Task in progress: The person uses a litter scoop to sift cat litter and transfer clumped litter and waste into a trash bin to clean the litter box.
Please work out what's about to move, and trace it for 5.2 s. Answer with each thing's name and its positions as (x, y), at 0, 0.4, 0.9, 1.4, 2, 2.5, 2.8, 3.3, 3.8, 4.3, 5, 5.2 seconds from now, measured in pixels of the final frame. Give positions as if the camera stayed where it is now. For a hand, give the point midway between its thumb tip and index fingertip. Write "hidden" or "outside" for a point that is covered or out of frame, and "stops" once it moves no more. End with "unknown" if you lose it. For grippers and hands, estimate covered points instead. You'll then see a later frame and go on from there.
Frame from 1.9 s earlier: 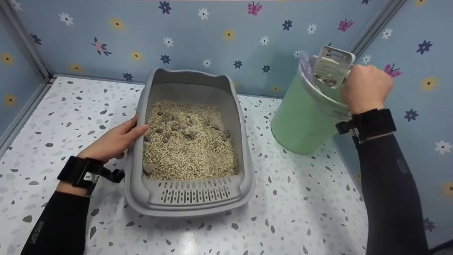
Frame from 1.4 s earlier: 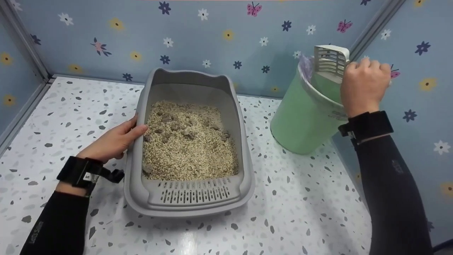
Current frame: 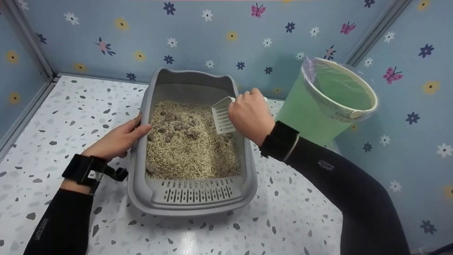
white slotted litter scoop: (224, 116) (227, 134) (220, 127) (225, 129) (213, 131) (202, 132) (195, 133) (187, 136) (182, 139) (180, 138) stops
right hand: (238, 112) (225, 114) (221, 109) (223, 102) (220, 114) (209, 122) (202, 128) (193, 134) (186, 138) stops

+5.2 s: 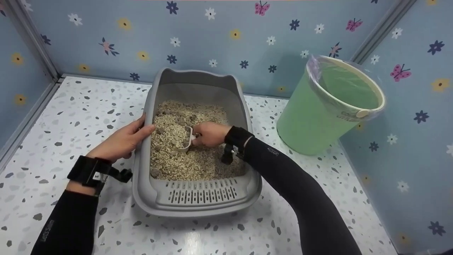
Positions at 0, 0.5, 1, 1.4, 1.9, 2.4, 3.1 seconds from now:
white slotted litter scoop: (181, 137) (178, 129) (186, 122) (196, 121) (204, 125) (209, 127) (211, 129)
right hand: (192, 138) (196, 133) (203, 129) (216, 129) (224, 132) stops

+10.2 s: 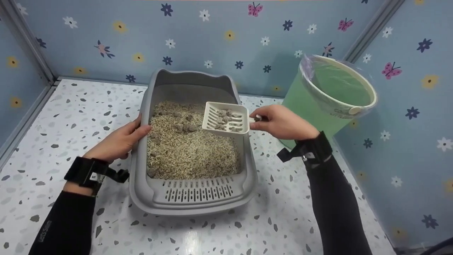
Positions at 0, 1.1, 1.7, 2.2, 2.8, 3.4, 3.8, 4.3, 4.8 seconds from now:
white slotted litter scoop: (226, 118) (340, 66) (336, 76) (334, 73) (339, 67) (244, 82) (216, 108) (221, 120) (215, 119)
right hand: (244, 123) (346, 84) (353, 89) (357, 79) (360, 78) (264, 86) (234, 102) (220, 101) (217, 99)

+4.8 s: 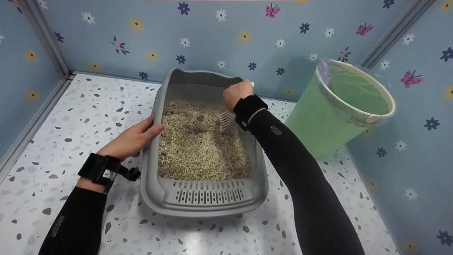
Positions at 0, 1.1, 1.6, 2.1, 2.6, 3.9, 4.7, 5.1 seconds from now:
white slotted litter scoop: (226, 120) (204, 120) (193, 117) (188, 117) (185, 115) (179, 116) (178, 114) (182, 110)
right hand: (229, 100) (215, 109) (204, 110) (199, 109) (196, 111) (192, 113) (192, 114) (197, 112)

